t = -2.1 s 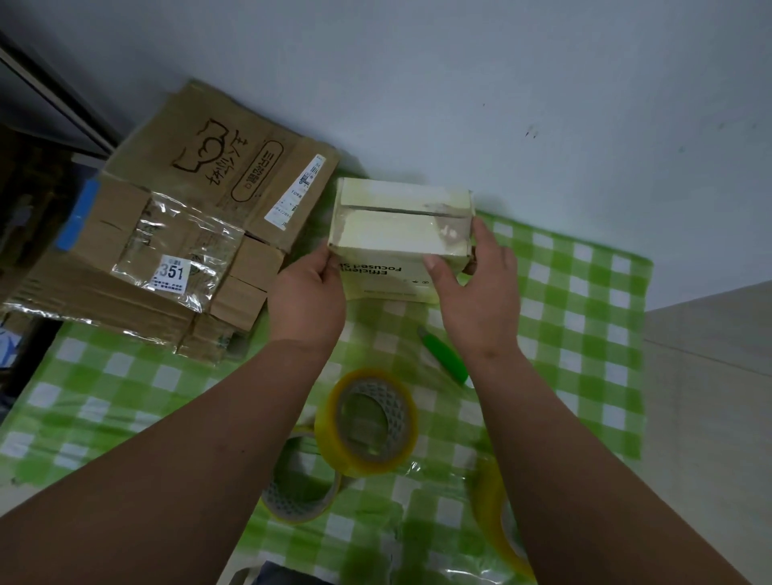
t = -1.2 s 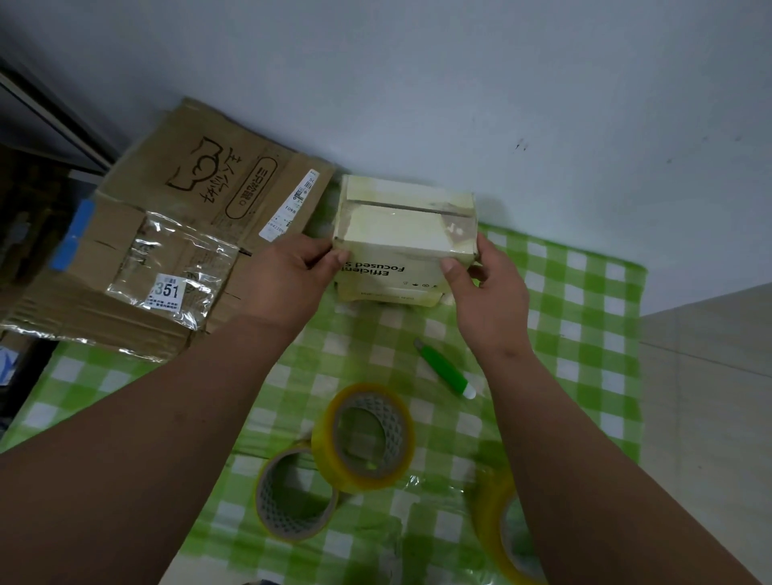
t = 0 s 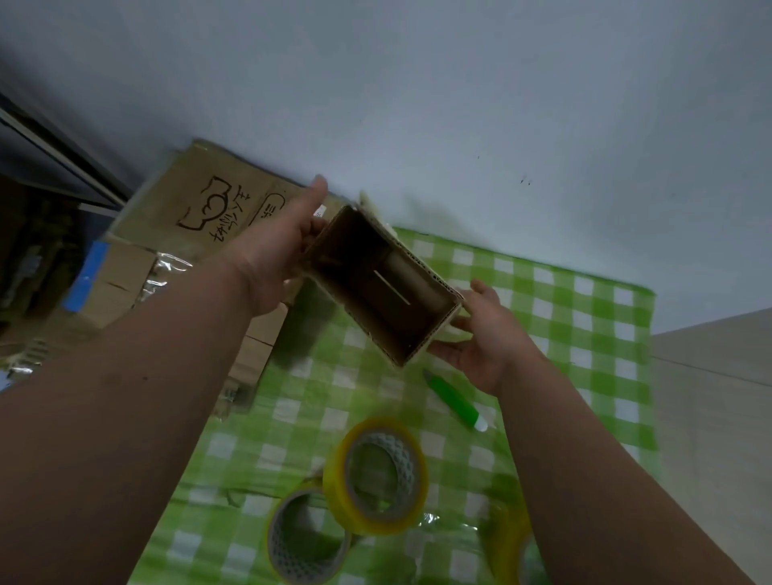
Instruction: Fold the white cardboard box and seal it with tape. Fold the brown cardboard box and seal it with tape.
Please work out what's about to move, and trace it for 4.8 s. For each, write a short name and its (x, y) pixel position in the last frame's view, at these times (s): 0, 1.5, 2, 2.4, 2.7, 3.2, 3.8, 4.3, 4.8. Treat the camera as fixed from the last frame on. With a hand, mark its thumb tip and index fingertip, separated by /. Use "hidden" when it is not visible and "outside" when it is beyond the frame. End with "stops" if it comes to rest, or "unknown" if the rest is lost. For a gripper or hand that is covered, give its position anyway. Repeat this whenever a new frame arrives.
white cardboard box: (381, 280) (351, 214) stops
brown cardboard box: (199, 223) (199, 223) (135, 249) outside outside (451, 438) (651, 385) (558, 362) (572, 359)
left hand: (334, 181)/(349, 244) (210, 207)/(209, 189) (107, 216)/(118, 212) outside outside (255, 266)/(280, 280) (522, 381)/(530, 340) (401, 241)/(391, 261) (463, 271)/(451, 281)
right hand: (448, 290)/(460, 281) (373, 321)/(363, 316) (256, 293)/(263, 274) (219, 289)/(203, 260) (211, 234)/(240, 225) (557, 304)/(544, 299) (644, 337)/(623, 317) (586, 372)/(586, 360) (561, 354)/(538, 300)

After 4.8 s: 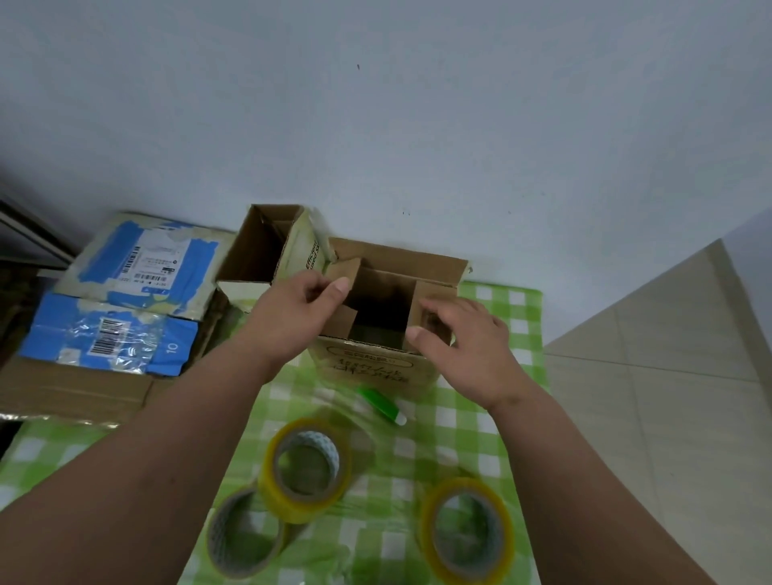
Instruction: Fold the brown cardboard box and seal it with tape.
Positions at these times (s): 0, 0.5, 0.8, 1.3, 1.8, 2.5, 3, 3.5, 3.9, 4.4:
yellow tape roll: (305, 469) (305, 469) (305, 469) (305, 469) (305, 469) (305, 469) (305, 469) (306, 466) (308, 463) (356, 398)
left hand: (342, 279)/(340, 290) (364, 333)/(346, 293) (329, 310)/(350, 285) (332, 302)/(338, 222) (351, 317)/(334, 252) (345, 309)/(352, 286) (352, 325)/(350, 280) (321, 333)/(334, 283) (320, 344)/(333, 298) (313, 323)/(328, 303)
right hand: (412, 330)/(411, 299) (416, 369)/(422, 303) (436, 333)/(443, 296) (432, 318)/(452, 252) (437, 312)/(440, 292) (435, 314)/(440, 300) (422, 315)/(424, 297) (312, 456)/(325, 442) (299, 510)/(313, 500) (365, 422)/(372, 415)

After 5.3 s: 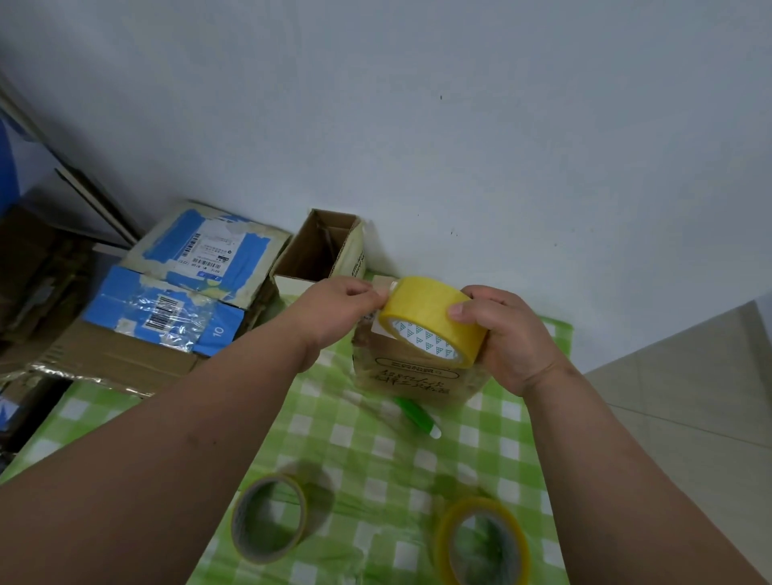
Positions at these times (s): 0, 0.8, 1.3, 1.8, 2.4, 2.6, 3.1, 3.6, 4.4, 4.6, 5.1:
brown cardboard box: (416, 365) (416, 365) (416, 365) (416, 365) (416, 365) (416, 365) (416, 365) (432, 360) (432, 344) stops
yellow tape roll: (432, 321) (418, 297) (453, 294) (455, 295) (452, 305) (450, 304) (451, 305) (452, 305) (519, 311) (554, 324) (576, 334)
left hand: (387, 286)/(390, 298) (362, 279)/(361, 296) (355, 280)/(361, 294) (341, 294)/(354, 298) (342, 322)/(347, 329) (350, 327)/(356, 340) (352, 312)/(367, 314) (400, 374)/(398, 274) (410, 374)/(399, 284) stops
right hand: (446, 316)/(455, 324) (424, 290)/(424, 284) (439, 271)/(463, 288) (462, 262)/(472, 283) (462, 281)/(483, 292) (459, 284)/(480, 296) (459, 285)/(460, 295) (480, 270)/(449, 289) (526, 275)/(509, 272) (533, 283)/(534, 275) (558, 297)/(558, 297)

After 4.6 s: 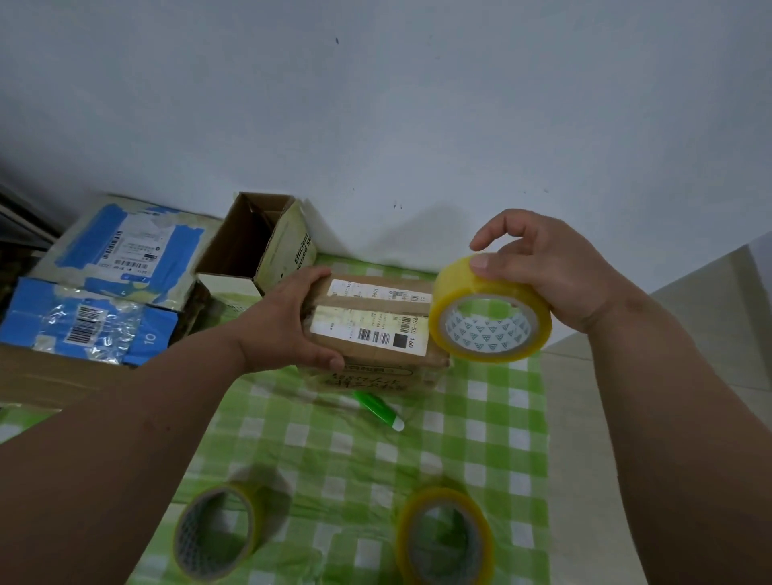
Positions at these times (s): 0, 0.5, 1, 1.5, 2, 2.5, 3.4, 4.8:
brown cardboard box: (375, 332) (384, 333) (386, 332) (397, 327) (386, 323) (381, 311) (272, 390) (254, 389)
yellow tape roll: (490, 309) (518, 316) (514, 350) (483, 359) (465, 336) (471, 405) (344, 492) (326, 486)
green utility knife: (379, 409) (379, 409) (379, 409) (379, 409) (379, 409) hidden hidden (350, 405)
left hand: (343, 372)/(332, 270) (346, 370)/(336, 269) (349, 369)/(328, 264) (390, 352)/(364, 277) (330, 285)/(312, 249) (347, 232)/(350, 218) (280, 383)/(247, 316) (286, 443)/(234, 407)
right hand: (465, 262)/(470, 251) (499, 274)/(502, 274) (477, 318)/(492, 311) (455, 322)/(473, 320) (451, 339)/(458, 329) (438, 363)/(455, 360) (300, 438)/(335, 395) (357, 430)/(343, 429)

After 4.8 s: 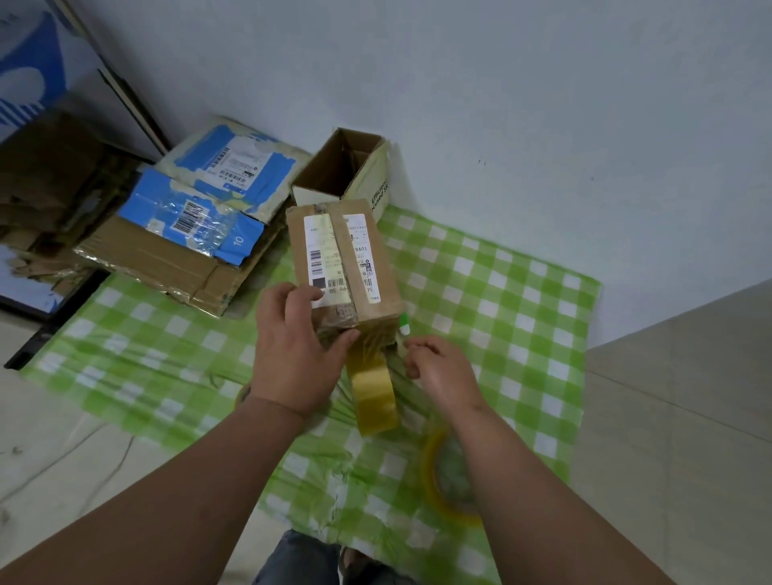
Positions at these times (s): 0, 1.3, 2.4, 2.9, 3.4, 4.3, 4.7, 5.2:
yellow tape roll: (373, 390) (371, 389) (372, 395) (372, 393) (371, 394) (352, 371) (354, 372) (357, 385)
green utility knife: (403, 332) (435, 331) (376, 348) (436, 345) hidden hidden hidden hidden
left hand: (350, 339)/(314, 296) (371, 354)/(351, 341) (360, 350)/(362, 363) (360, 355)/(357, 368) (361, 356)/(361, 363) (344, 367)/(345, 368) (347, 367)/(349, 364) (342, 335)/(347, 335)
right hand: (408, 349)/(397, 344) (439, 345)/(436, 327) (371, 347)/(376, 339) (433, 344)/(434, 332) (387, 343)/(387, 337) (355, 333)/(361, 272) (370, 333)/(368, 270) (386, 358)/(386, 366)

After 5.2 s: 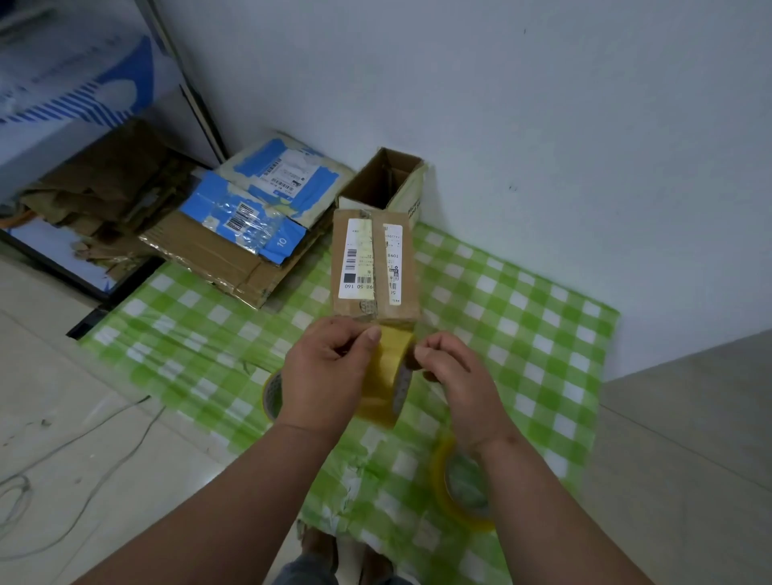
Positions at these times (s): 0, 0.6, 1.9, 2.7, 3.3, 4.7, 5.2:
brown cardboard box: (375, 265) (375, 265) (375, 265) (375, 265) (363, 266) stops
yellow tape roll: (385, 376) (410, 379) (475, 303) (447, 320) (412, 330) hidden hidden
left hand: (376, 328)/(382, 328) (341, 314)/(347, 316) (313, 313)/(310, 314) (322, 309)/(321, 344) (322, 297)/(325, 300) (318, 323)/(300, 297) (370, 326)/(298, 297)
right hand: (414, 352)/(413, 361) (396, 383)/(424, 384) (451, 283)/(483, 290) (421, 292)/(446, 313) (413, 298)/(416, 310) (358, 321)/(405, 316) (379, 328)/(400, 316)

